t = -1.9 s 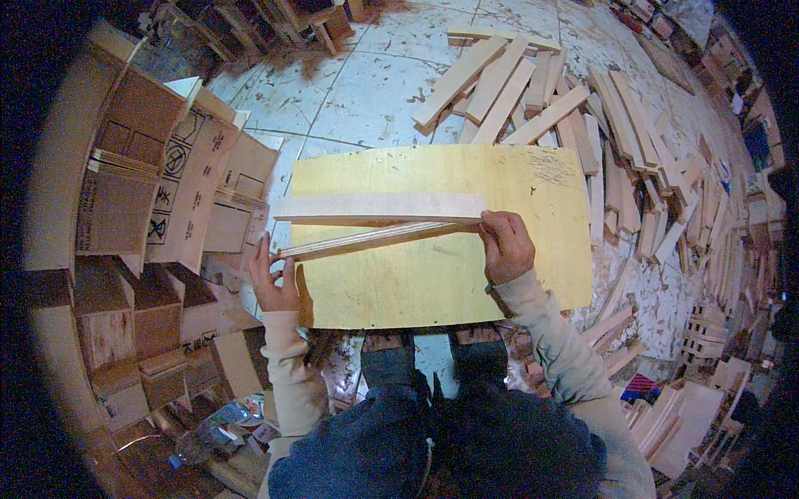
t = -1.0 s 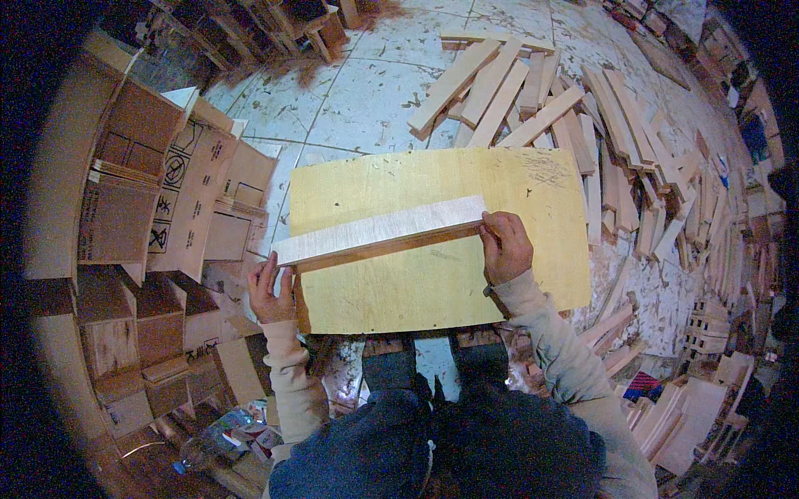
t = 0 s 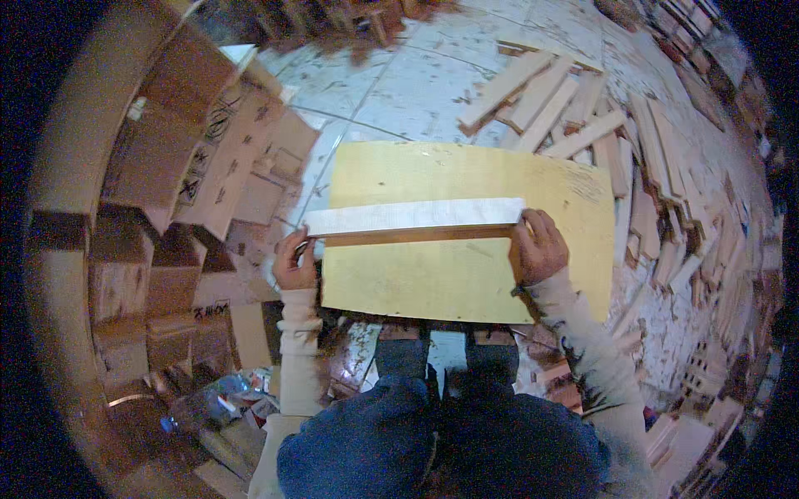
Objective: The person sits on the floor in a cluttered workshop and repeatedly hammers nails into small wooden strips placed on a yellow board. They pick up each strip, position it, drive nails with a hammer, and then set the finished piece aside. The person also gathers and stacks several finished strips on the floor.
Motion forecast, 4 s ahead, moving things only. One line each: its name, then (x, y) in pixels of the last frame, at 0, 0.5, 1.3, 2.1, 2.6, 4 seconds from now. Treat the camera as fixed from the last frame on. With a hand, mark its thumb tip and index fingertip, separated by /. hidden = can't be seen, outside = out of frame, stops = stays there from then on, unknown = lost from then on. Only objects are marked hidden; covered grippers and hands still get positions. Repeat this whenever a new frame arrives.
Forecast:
orange and black hammer: hidden (565, 351) (565, 351) (565, 280) (594, 275) (583, 287)
left hand: (309, 243)/(304, 229) (264, 300)/(258, 292) (270, 326)/(271, 311) (502, 218)/(504, 207) (505, 222)/(505, 201) (481, 207)/(485, 172)
right hand: (523, 233)/(518, 219) (517, 235)/(516, 217) (511, 238)/(507, 216) (538, 269)/(547, 254) (564, 314)/(558, 316) (540, 312)/(537, 312)

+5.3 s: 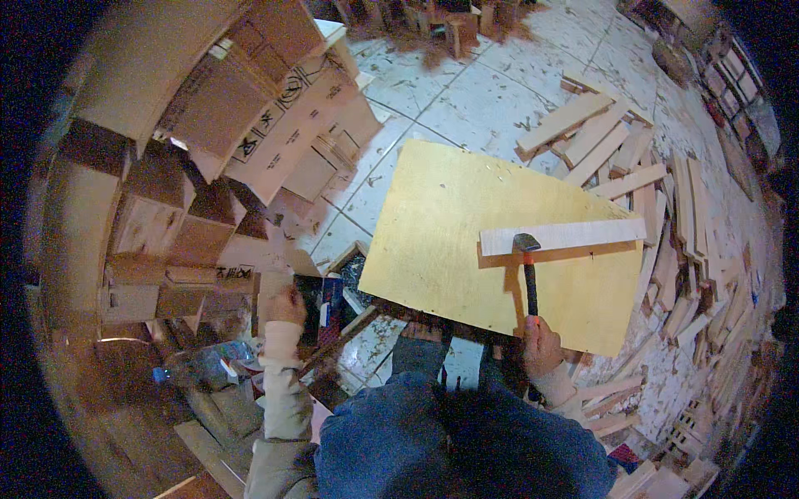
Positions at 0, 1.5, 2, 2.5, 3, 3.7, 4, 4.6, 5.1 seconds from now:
orange and black hammer: (531, 287) (531, 282) (538, 285) (538, 289) (536, 288) (542, 284) (642, 389) (573, 269) (576, 304)
left hand: (299, 297)/(295, 285) (492, 252)/(495, 235) (494, 257)/(490, 233) (498, 262)/(500, 248) (486, 259)/(491, 232) (480, 261)/(485, 226) (485, 261)/(481, 220) (487, 262)/(480, 217) (471, 257)/(458, 211)
right hand: (526, 320)/(523, 323) (536, 319)/(534, 335) (542, 323)/(542, 342) (542, 327)/(541, 340) (539, 324)/(537, 335) (549, 324)/(549, 342) (574, 348)/(560, 356) (554, 321)/(557, 336) (561, 339)/(565, 345)

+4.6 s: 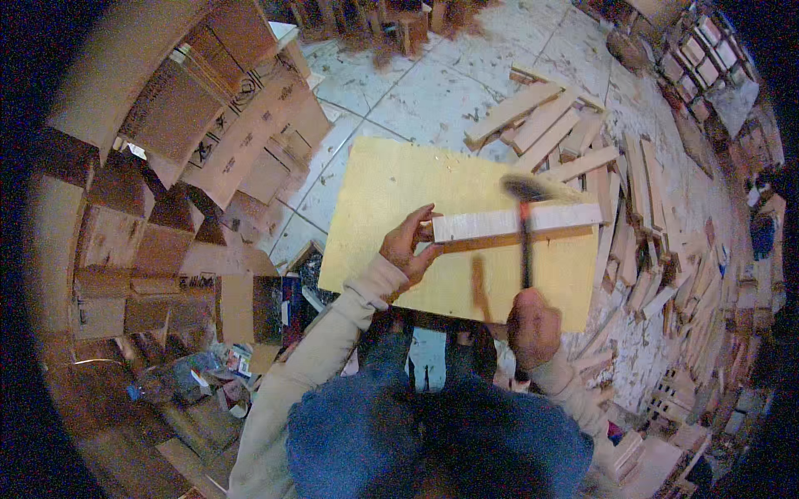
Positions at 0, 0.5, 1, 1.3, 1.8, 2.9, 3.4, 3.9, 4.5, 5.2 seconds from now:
whitish wooden strip: (516, 221) (509, 219) (527, 151) (467, 231) (448, 237) (385, 254) hidden hidden hidden hidden
layered plywood strip: hidden hidden (505, 164) (461, 223) (439, 230) (390, 247) hidden hidden hidden hidden
pinkish wooden strip: hidden hidden hidden hidden (621, 205) (424, 223) (423, 216) (415, 207) stops
orange and black hammer: (526, 247) (534, 283) (555, 311) stops
left hand: (441, 249)/(431, 206) (424, 244)/(408, 201) (502, 188)/(504, 156) (468, 236)/(478, 219) (432, 222)/(431, 200) (321, 252)/(302, 231) (314, 243)/(305, 229) (304, 225)/(295, 211) (267, 250)/(261, 240) (264, 301)/(263, 291)
right hand: (512, 299)/(517, 314) (523, 319)/(528, 325) (576, 292)/(588, 291) (593, 216)/(602, 217) (625, 233)/(626, 235) (517, 252)/(519, 226) (519, 238)/(523, 218) (514, 235)/(519, 218) stops

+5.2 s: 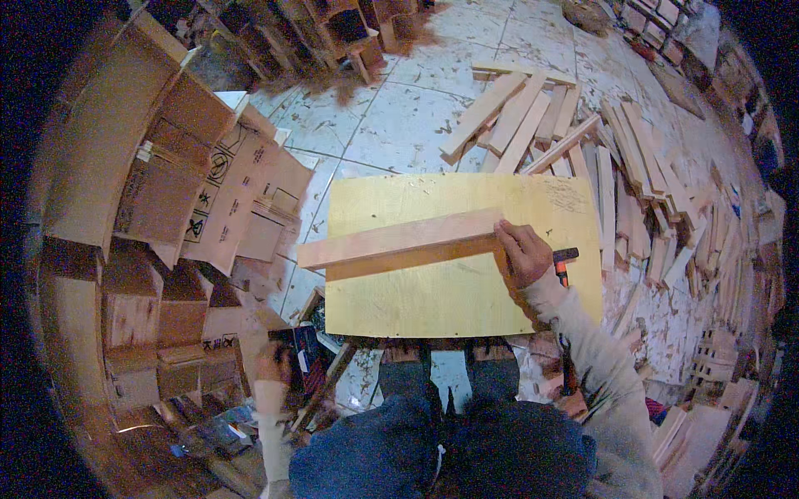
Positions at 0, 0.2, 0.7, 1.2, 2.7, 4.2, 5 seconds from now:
orange and black hammer: (564, 306) (564, 306) (564, 306) (562, 262) (526, 273) (395, 270) (422, 261)
left hand: (283, 352)/(280, 343) (287, 304)/(282, 293) (482, 227)/(481, 218) (484, 229)/(478, 208) (461, 212)/(460, 181) (320, 264)/(314, 254) (344, 276)/(331, 252)
right hand: (504, 247)/(499, 227) (504, 248)/(500, 228) (519, 256)/(522, 237) (562, 319)/(554, 335) (518, 317)/(521, 321) (423, 313)/(442, 321) (453, 310)/(470, 320)

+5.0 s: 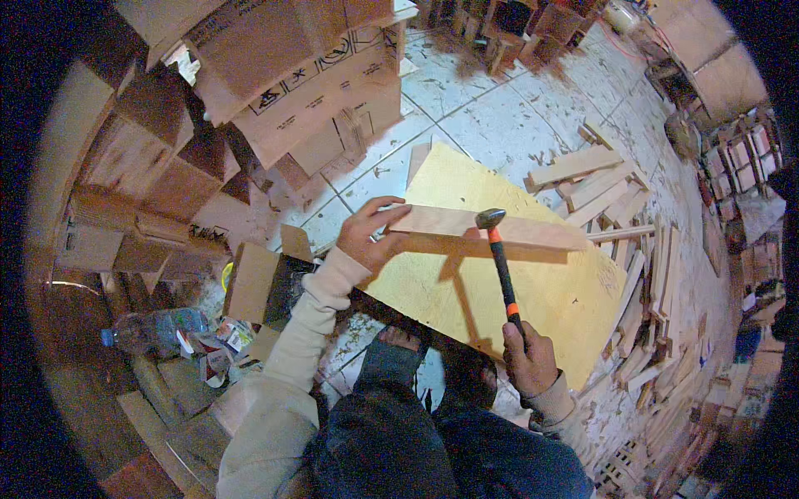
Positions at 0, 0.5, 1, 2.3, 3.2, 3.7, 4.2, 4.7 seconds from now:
pinkish wooden strip: (484, 225) (537, 245) (537, 245) (545, 241) (542, 242) (548, 246) (552, 249) (550, 223)
orange and black hammer: (502, 272) (530, 290) (529, 291) (530, 316) (629, 408) (514, 305) (522, 313) (565, 367)
left hand: (405, 240)/(407, 210) (380, 250)/(379, 239) (365, 218)/(368, 211) (475, 273)/(477, 235) (470, 275)/(466, 241) (466, 275)/(467, 242) (466, 277)/(466, 242) (493, 238)/(492, 211)
right hand: (503, 328)/(505, 342) (527, 337)/(526, 356) (527, 341)/(523, 358) (530, 368)/(525, 378) (567, 406)/(551, 394) (513, 346)/(507, 359) (509, 359)/(511, 363) (542, 395)/(571, 389)

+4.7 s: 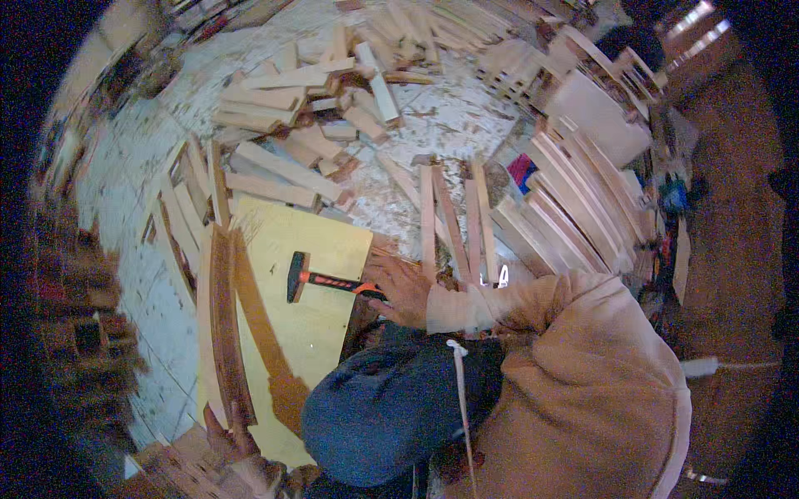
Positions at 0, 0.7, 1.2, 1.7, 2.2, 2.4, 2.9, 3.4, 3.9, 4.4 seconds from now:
layered plywood strip: (232, 324) (545, 219) hidden hidden hidden hidden hidden hidden hidden hidden
pinkish wooden strip: (212, 324) (555, 216) (548, 307) (543, 288) stops
orange and black hammer: (335, 283) (362, 292) stops
nailed wooden strip assembly: hidden hidden (571, 241) (561, 247) (536, 299) (501, 342) stops
nailed wooden strip assembly: hidden hidden (557, 251) (557, 251) (557, 251) (552, 246) (525, 283) (508, 312) stops
left hand: (232, 408)/(218, 400) (208, 370)/(187, 299) (250, 373)/(241, 316) (286, 355)/(289, 316) (301, 354)/(292, 308) (303, 356)/(294, 312) (297, 357)/(291, 314) stops
right hand: (371, 302)/(359, 269) (569, 272)/(587, 239) (546, 327)/(564, 303) (557, 267)/(567, 250) (540, 288)/(558, 263) (536, 270)/(559, 247) (527, 312)/(540, 280) (535, 260)/(545, 246) (531, 251)/(535, 253) (579, 218)/(596, 196)

